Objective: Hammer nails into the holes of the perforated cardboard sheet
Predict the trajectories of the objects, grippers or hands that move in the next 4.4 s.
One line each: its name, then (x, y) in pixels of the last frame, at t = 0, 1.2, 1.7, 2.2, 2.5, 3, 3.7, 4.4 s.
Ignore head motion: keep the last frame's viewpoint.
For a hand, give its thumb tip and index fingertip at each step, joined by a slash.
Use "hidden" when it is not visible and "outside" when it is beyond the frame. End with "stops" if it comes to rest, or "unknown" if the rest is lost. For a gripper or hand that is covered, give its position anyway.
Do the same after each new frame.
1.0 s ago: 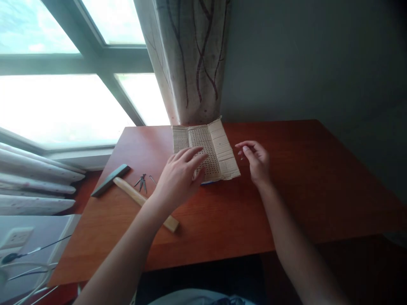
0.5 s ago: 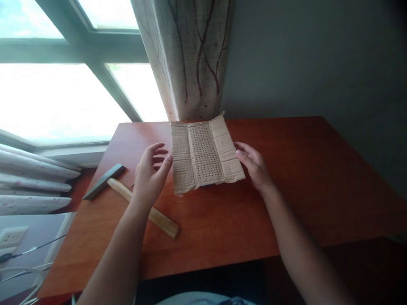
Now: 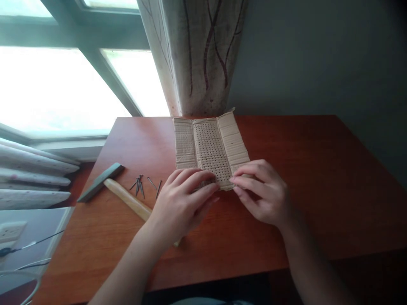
left hand: (214, 197)/(221, 191) (206, 191)/(218, 184) (207, 194)/(220, 189) (211, 195)/(220, 192) (210, 194)/(221, 192) (210, 194)/(220, 192) (206, 191)/(219, 185) (212, 195)/(221, 188)
right hand: (239, 187)/(230, 185) (233, 185)/(225, 186) (233, 186)/(227, 187) (232, 187)/(230, 191) (233, 185)/(227, 184) (233, 186)/(227, 185) (234, 185)/(226, 185) (229, 189)/(225, 187)

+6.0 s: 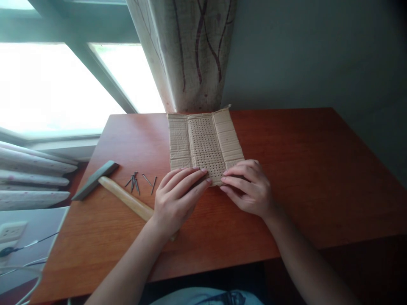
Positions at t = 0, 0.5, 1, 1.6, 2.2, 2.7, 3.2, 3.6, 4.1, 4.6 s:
wooden-handled hammer: (128, 200) (128, 200) (128, 200) (128, 200) (128, 200) (120, 203) (104, 200) (229, 194) (283, 187) (268, 182)
left hand: (201, 188)/(211, 183) (201, 187)/(211, 183) (201, 186)/(212, 182) (207, 188)/(213, 182) (148, 207)/(150, 208) (132, 216)/(134, 216) (122, 233)/(125, 234) (137, 227)/(140, 228) (139, 225)/(142, 225) (141, 224)/(143, 225)
right hand: (223, 186)/(223, 184) (229, 181)/(222, 183) (229, 179)/(223, 181) (228, 183)/(221, 181) (189, 234)/(195, 238) (141, 220)/(143, 212) (142, 228)/(138, 215) (225, 244)/(220, 228) (272, 187)/(278, 180) (260, 182)/(263, 177)

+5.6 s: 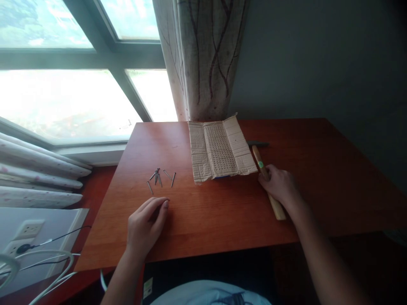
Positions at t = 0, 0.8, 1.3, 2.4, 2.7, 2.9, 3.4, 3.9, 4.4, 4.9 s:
bunch of steel nails: (158, 178) (157, 178) (157, 176) (170, 178) stops
left hand: (166, 205)/(168, 204) (152, 186)/(146, 191) (150, 175)/(147, 178) (176, 178)/(170, 176) (173, 178)/(170, 178) (173, 178)/(170, 178) (170, 180)/(168, 180) (169, 180)/(168, 178) stops
right hand: (261, 174)/(263, 173) (234, 188)/(230, 186) (230, 192)/(224, 191) stops

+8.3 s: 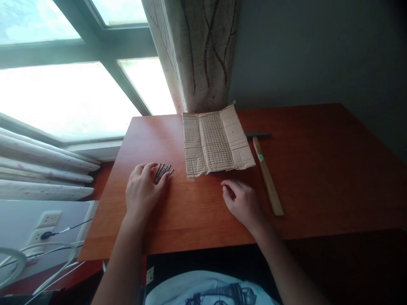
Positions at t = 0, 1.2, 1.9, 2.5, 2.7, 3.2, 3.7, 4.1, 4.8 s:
left hand: (166, 172)/(158, 166) (163, 173)/(164, 173) (165, 167)/(166, 165) (165, 169)/(170, 166) (169, 168)/(175, 166) (168, 169)/(172, 168) (161, 169)/(164, 164) (169, 174)/(166, 168) (167, 173)/(167, 167)

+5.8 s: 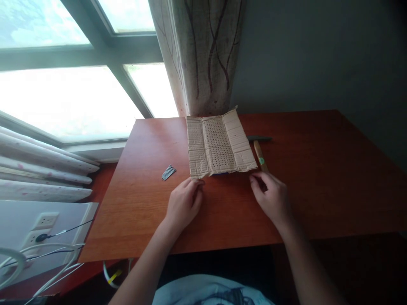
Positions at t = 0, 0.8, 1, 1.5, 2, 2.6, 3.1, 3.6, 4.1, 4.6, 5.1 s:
single steel nail: hidden (173, 174) (172, 174) (177, 180) (177, 182) (190, 168) (225, 160) (231, 155) stops
left hand: (199, 188)/(203, 190) (171, 175)/(171, 175) (172, 175)/(171, 175) (175, 179)/(173, 182) (177, 183)/(178, 184) (196, 174)/(197, 166) (230, 164)/(228, 165) (233, 157)/(232, 162) stops
right hand: (252, 178)/(250, 179) (262, 173)/(263, 167) stops

